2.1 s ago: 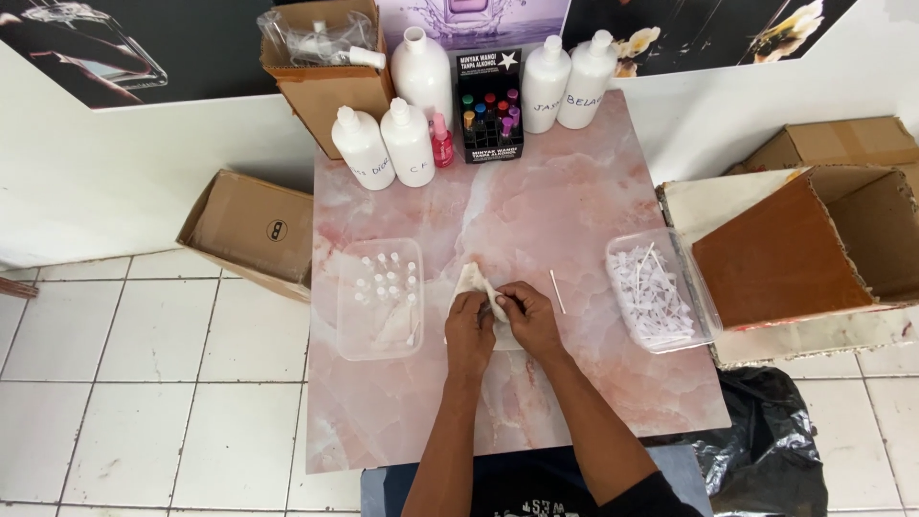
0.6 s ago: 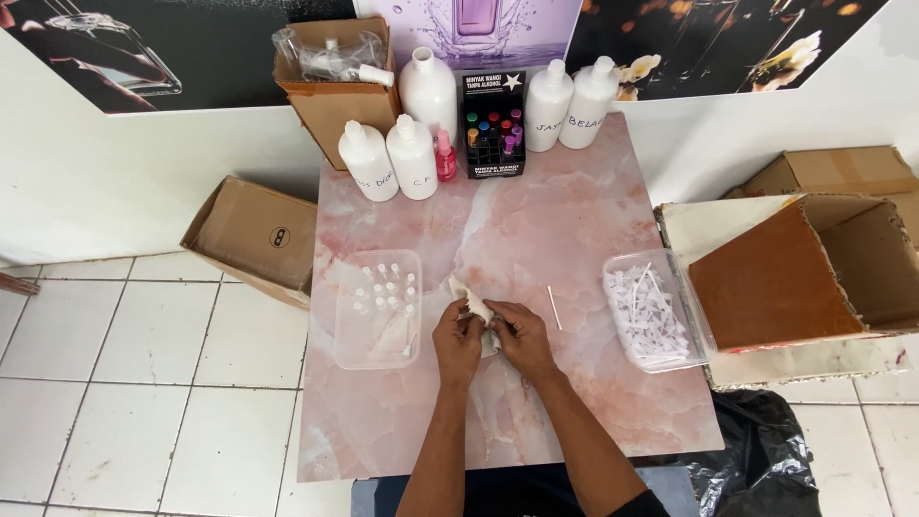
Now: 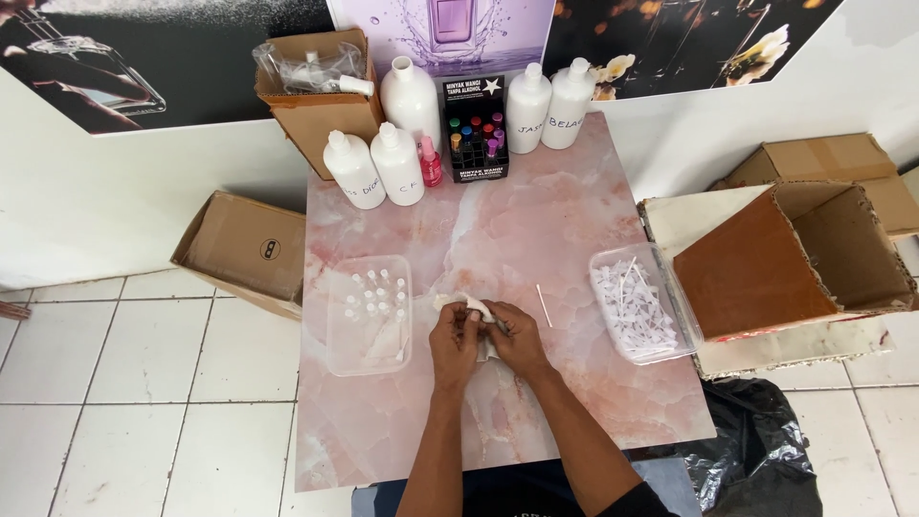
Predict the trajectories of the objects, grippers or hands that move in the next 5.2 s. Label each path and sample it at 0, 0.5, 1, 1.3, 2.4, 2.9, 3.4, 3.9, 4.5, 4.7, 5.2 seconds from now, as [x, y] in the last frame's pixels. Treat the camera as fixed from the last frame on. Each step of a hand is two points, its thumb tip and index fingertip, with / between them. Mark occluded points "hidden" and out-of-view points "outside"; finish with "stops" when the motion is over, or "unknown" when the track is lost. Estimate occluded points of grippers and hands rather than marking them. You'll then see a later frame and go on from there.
cream cloth: [475, 312] [477, 308] [478, 306] [478, 308] [480, 322] stops

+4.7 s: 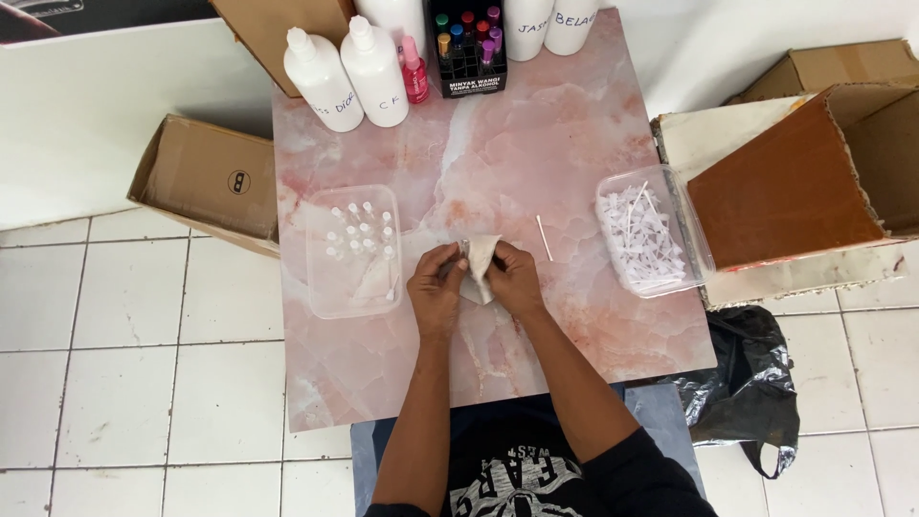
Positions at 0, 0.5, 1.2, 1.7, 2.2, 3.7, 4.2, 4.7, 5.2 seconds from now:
cream cloth: [481, 264] [481, 262] [481, 257] [480, 261] [482, 260] [469, 260] [492, 252] [479, 229] [477, 212]
small clear glass vial: [462, 254] [464, 266] [463, 252] [463, 252] [464, 254] [456, 256] [452, 261] [438, 266] [439, 266]
left hand: [465, 261]/[455, 244] [476, 268]/[469, 254] [465, 257]/[459, 242] [473, 259]/[458, 241] [476, 255]/[456, 246] [470, 259]/[454, 243] [469, 258]/[453, 249] [443, 266]/[436, 251] [443, 267]/[436, 251]
right hand: [475, 254]/[468, 252] [484, 254]/[474, 251] [484, 250]/[470, 249] [472, 261]/[465, 255] [479, 256]/[468, 250] [473, 256]/[462, 258] [520, 235]/[509, 236] [490, 225]/[494, 222] [498, 234]/[496, 223]

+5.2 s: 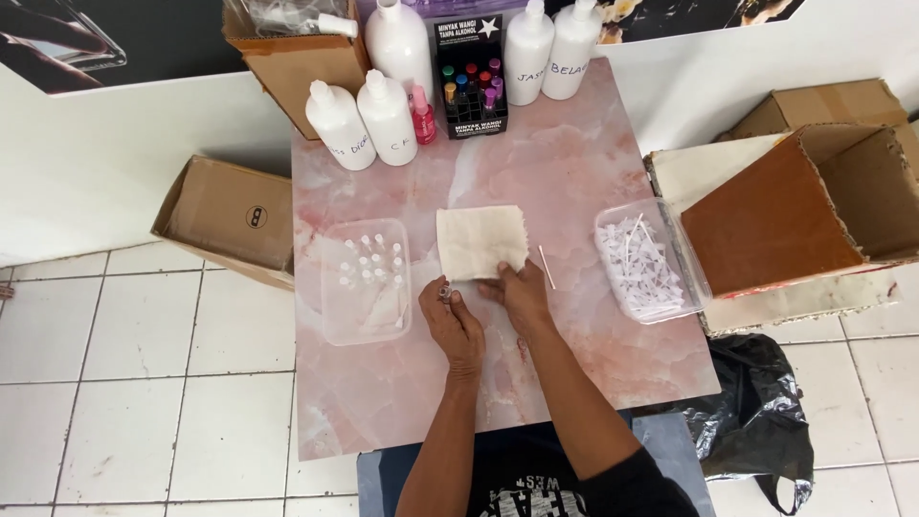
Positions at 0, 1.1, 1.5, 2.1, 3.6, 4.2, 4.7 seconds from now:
cream cloth: [482, 241] [484, 268] stops
white cotton swab: [547, 267] [542, 265] [493, 278] [482, 284] [498, 254] [500, 264] [472, 276]
small clear glass vial: [447, 293] [471, 269] [465, 276] [464, 283] [463, 279] [465, 280] [455, 279]
left hand: [451, 293]/[444, 278] [475, 276]/[472, 261] [462, 281]/[463, 259] [466, 286]/[469, 263] [461, 283]/[458, 271] [463, 284]/[461, 272] [460, 279]/[456, 264]
right hand: [503, 262]/[500, 252] [555, 274]/[555, 274] [506, 281]/[498, 280] [504, 281]/[491, 285] [492, 272]/[504, 244] [503, 262]/[514, 245] [490, 272]/[486, 265]

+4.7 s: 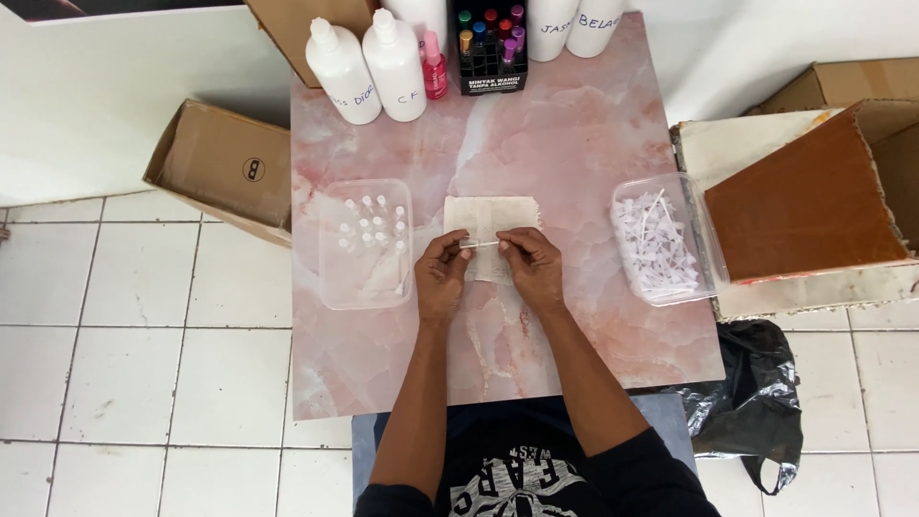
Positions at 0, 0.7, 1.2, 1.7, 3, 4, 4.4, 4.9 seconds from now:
small clear glass vial: [464, 246] [462, 243] [466, 246] [470, 242] [471, 250] [467, 246] [472, 248] [483, 255]
left hand: [469, 247]/[465, 230] [475, 245]/[462, 229] [482, 248]/[463, 229] [481, 249]/[463, 230] [467, 242]/[473, 234] [469, 247]/[470, 236] [477, 252]/[471, 243] [491, 257]/[487, 242]
right hand: [501, 241]/[497, 233] [490, 249]/[484, 249] [488, 247]/[487, 251] [490, 248]/[487, 249] [504, 245]/[492, 248] [504, 244]/[501, 244] [504, 246]/[496, 244] [511, 243]/[511, 237]

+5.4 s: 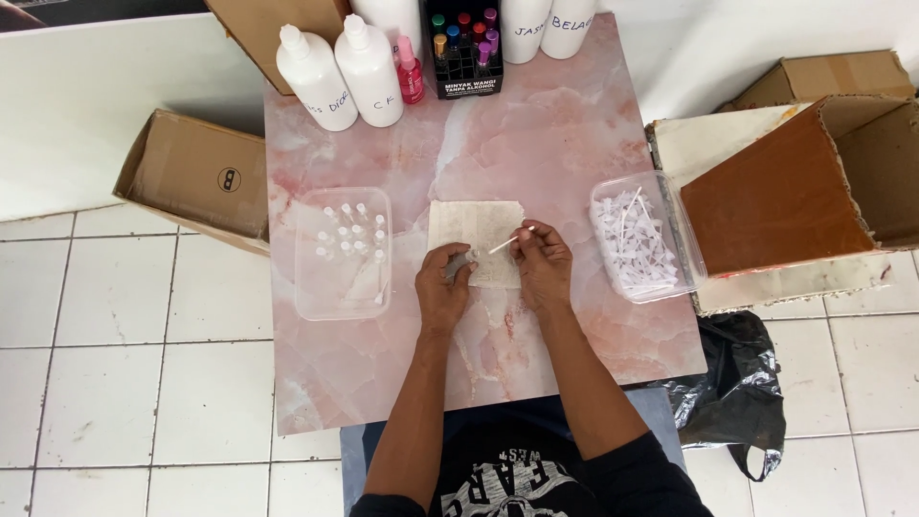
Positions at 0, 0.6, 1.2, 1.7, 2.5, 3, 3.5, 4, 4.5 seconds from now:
white cotton swab: [510, 241] [493, 257] [473, 249] [484, 247] [468, 253] stops
small clear glass vial: [468, 258] [462, 254] stops
left hand: [470, 262]/[464, 249] [462, 256]/[463, 240] [460, 256]/[455, 244] [459, 258]/[457, 240] [461, 255]/[448, 239] [466, 259]/[454, 241] [460, 256]/[447, 240] [464, 257]/[461, 244] [461, 256]/[459, 244]
right hand: [522, 229]/[526, 223] [490, 253]/[495, 230] [490, 252]/[479, 249] [488, 258]/[488, 237] [485, 256]/[477, 252] stops

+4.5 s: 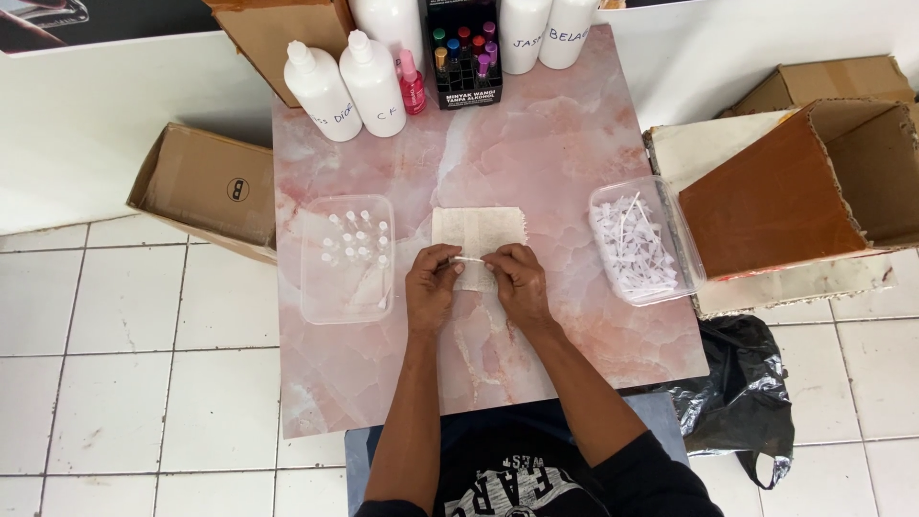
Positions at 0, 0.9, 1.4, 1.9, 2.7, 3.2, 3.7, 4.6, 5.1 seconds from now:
white cotton swab: [472, 260] [483, 257] [493, 255] [493, 259] [488, 259] [480, 260] stops
small clear glass vial: [458, 260] [470, 261] [478, 267] [474, 267] [475, 264] [469, 268] [470, 265] [467, 263] [461, 263]
left hand: [462, 262]/[461, 250] [474, 264]/[469, 253] [485, 274]/[483, 259] [483, 272]/[477, 258] [479, 272]/[472, 259] [475, 276]/[466, 260] [475, 268]/[466, 256] [472, 266]/[467, 256] [468, 264]/[463, 252]
right hand: [491, 259]/[481, 260] [493, 253]/[497, 246] [498, 248]/[502, 238] [505, 250]/[512, 249] [496, 254]/[500, 254] [484, 249]/[485, 244] [487, 251]/[490, 247] [482, 249]/[475, 246] [492, 255]/[494, 249]

